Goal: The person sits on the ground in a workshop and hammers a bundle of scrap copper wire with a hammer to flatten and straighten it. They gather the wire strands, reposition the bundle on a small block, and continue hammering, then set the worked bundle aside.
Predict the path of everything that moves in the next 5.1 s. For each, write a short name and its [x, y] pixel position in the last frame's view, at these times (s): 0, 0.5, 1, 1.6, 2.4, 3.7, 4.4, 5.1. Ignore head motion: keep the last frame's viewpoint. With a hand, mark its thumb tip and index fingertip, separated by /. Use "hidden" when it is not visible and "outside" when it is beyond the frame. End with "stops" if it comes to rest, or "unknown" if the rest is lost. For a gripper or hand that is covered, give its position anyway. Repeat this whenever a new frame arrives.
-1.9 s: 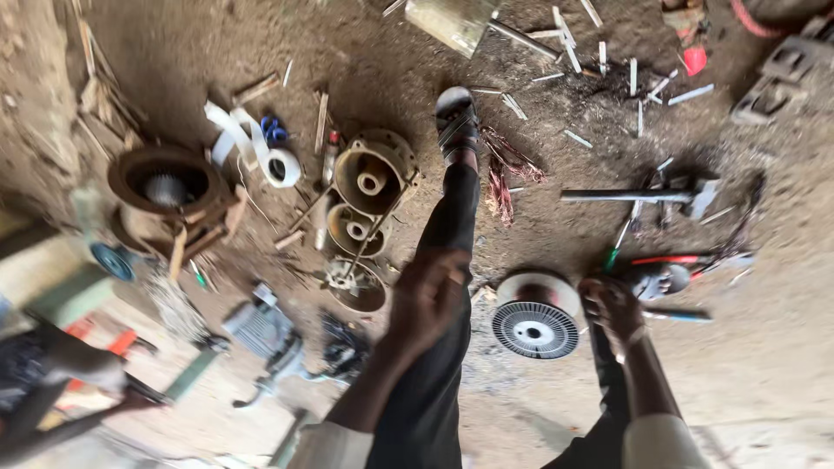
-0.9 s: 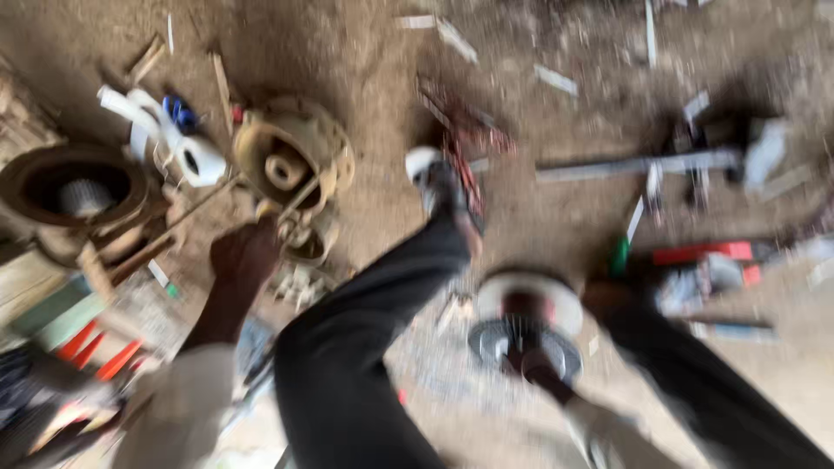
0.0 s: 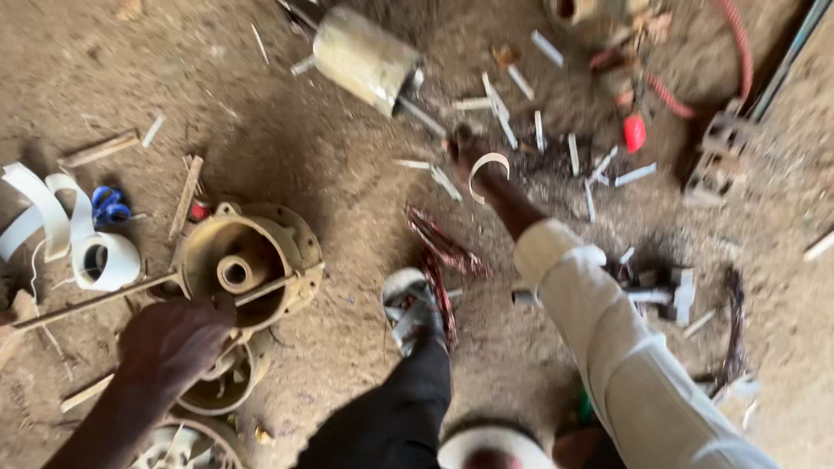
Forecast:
beige cylindrical motor stator: [365, 60] [378, 98] [486, 206] [519, 256] [512, 257] [524, 271] stops
long steel rod: [425, 120] [482, 175] [613, 272] [656, 313] [656, 313] [776, 439] [734, 411] [734, 411]
steel-handled hammer: [641, 297] [641, 297] [641, 297] [641, 297] [641, 297] [641, 297] [641, 297] [672, 332]
bundle of dark scrap copper wire: [297, 13] [297, 13] [297, 13] [297, 13] [347, 73] hidden [628, 415] [578, 388]
left hand: [215, 333]/[212, 298] [234, 298]/[233, 304] [391, 156]/[372, 158] [448, 170]/[458, 182] [322, 20]/[342, 46] [497, 128]/[471, 144] [549, 368]/[534, 353] [537, 339]/[523, 330]
right hand: [434, 129]/[450, 129] [538, 227]/[549, 222] [680, 318]/[693, 309] [507, 292]/[541, 218] [502, 299]/[541, 225] [700, 408]/[718, 403] [700, 289]/[752, 270] [641, 306]/[652, 304]

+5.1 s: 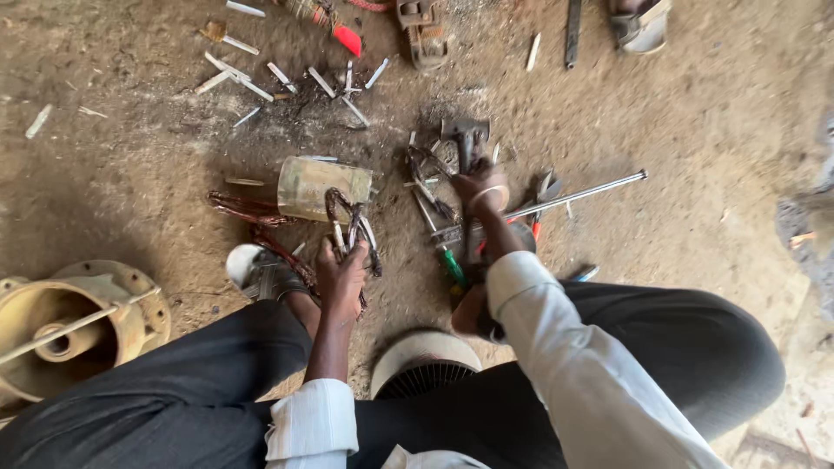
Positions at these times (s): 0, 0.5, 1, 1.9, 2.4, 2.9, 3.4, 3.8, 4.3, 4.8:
steel-handled hammer: [469, 176] [523, 137] stops
bundle of dark scrap copper wire: [352, 234] [359, 225] [417, 172] [396, 145] [318, 173] [338, 191] [377, 172] [405, 131] [420, 179] [417, 186]
left hand: [366, 239]/[354, 239] [372, 240]/[363, 233] [415, 177]/[391, 162] [392, 227]/[366, 153] [241, 202]/[222, 217] [318, 202]/[281, 152] [395, 239]/[346, 147] [409, 211]/[384, 124] [417, 245]/[433, 218] [396, 222]/[415, 211]
right hand: [455, 175]/[468, 171] [408, 188]/[434, 150] [430, 158]/[393, 139] [356, 156]/[361, 139] [313, 166]/[283, 131] [313, 184]/[316, 156] [339, 164]/[351, 119] [375, 134]/[381, 111] [413, 179]/[379, 111] [411, 143]/[408, 122]

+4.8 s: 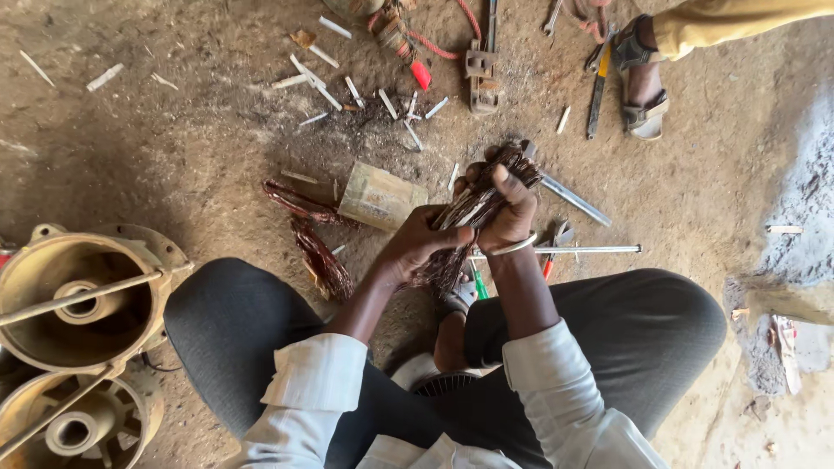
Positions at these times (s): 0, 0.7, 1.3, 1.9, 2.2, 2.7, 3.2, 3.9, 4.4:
bundle of dark scrap copper wire: [476, 211] [452, 189] [418, 194] [413, 207] [384, 201] [361, 196] [324, 192] [398, 225] [370, 213]
left hand: [463, 237]/[467, 233] [456, 254]/[432, 181] [451, 212]/[437, 194] [432, 227]/[428, 214] [410, 204]/[398, 185] [392, 189]/[378, 177] [350, 175]/[328, 157] [403, 212]/[397, 210] [394, 199]/[390, 200]
right hand: [497, 173]/[488, 156] [472, 182]/[457, 150] [442, 229]/[440, 196] [586, 167]/[556, 170] [515, 190]/[511, 212] [635, 152]/[627, 156] [647, 127]/[640, 115] [417, 223]/[420, 221] [477, 190]/[459, 179]

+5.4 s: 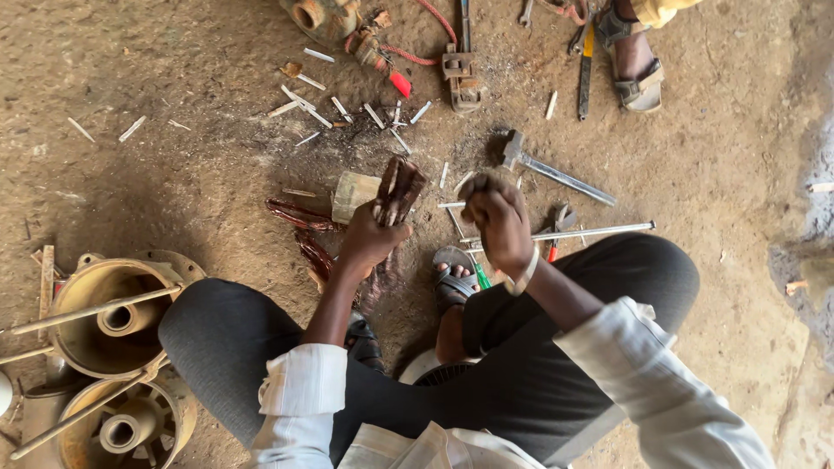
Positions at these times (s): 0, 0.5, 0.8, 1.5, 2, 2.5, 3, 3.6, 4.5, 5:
bundle of dark scrap copper wire: [391, 215] [394, 232] [385, 233] [411, 200] [485, 281] [411, 242] [405, 246] [387, 239] [407, 227] [418, 214]
left hand: [405, 232]/[397, 224] [415, 229]/[411, 204] [402, 227]/[400, 189] [410, 226]/[402, 215] [462, 303]/[461, 274] [429, 242]/[435, 233] [411, 247]/[425, 233] [390, 217]/[396, 211] [421, 206]/[422, 207] [441, 205]/[435, 196]
right hand: [478, 202]/[463, 197] [499, 163]/[490, 162] [535, 139]/[525, 137] [462, 214]/[455, 209] [464, 223]/[463, 222] [438, 243]/[439, 229] [439, 231]/[430, 241] [430, 246]/[444, 250] [445, 206]/[461, 233] [443, 221]/[458, 248]

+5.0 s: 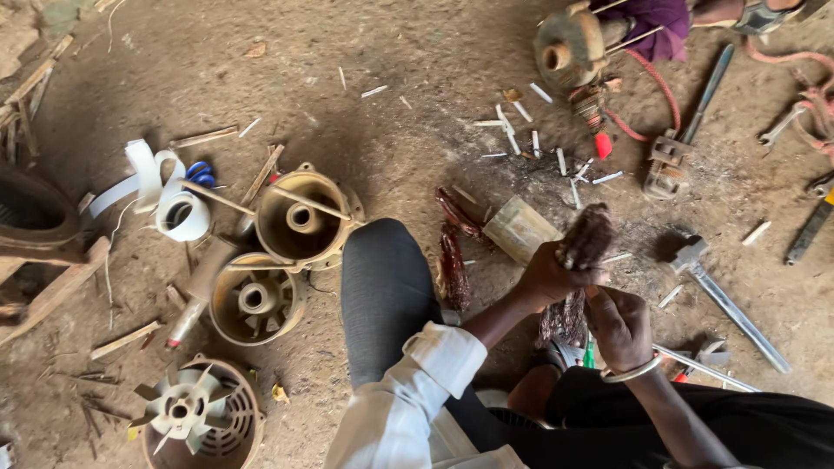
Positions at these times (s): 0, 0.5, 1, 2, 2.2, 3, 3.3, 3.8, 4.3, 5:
bundle of dark scrap copper wire: [573, 271] [566, 272] [540, 259] [538, 304] [543, 292] [548, 284] [543, 289] [539, 283] stops
left hand: [599, 275]/[596, 263] [579, 258]/[574, 253] [566, 247]/[557, 237] [559, 305]/[541, 274] [565, 299]/[561, 284] [539, 238]/[542, 254] [559, 272]/[544, 274] [560, 270]/[553, 272] [558, 260]/[546, 259] [556, 258]/[546, 257]
right hand: [598, 289]/[598, 321] [601, 292]/[602, 292] [607, 281]/[603, 273] [557, 278]/[565, 277] [568, 284]/[584, 291] [563, 282]/[574, 283] [564, 280]/[577, 284] [555, 290]/[561, 295] [547, 297]/[556, 288] [557, 284]/[576, 296]

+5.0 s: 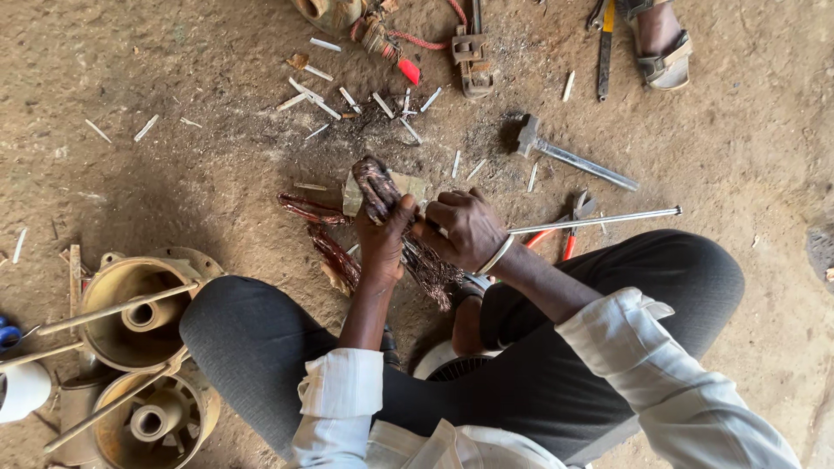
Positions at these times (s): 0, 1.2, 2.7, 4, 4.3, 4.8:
bundle of dark scrap copper wire: [404, 232] [405, 226] [406, 224] [401, 216] [428, 214] [411, 211]
left hand: [406, 203]/[402, 205] [416, 195]/[407, 194] [415, 192]/[406, 188] [415, 197]/[398, 189] [450, 221]/[416, 193] [420, 203]/[410, 193]
right hand: [418, 228]/[440, 227] [418, 240]/[424, 222] [431, 229]/[420, 218] [432, 225]/[434, 213] [437, 216]/[438, 221] [433, 229]/[439, 217]

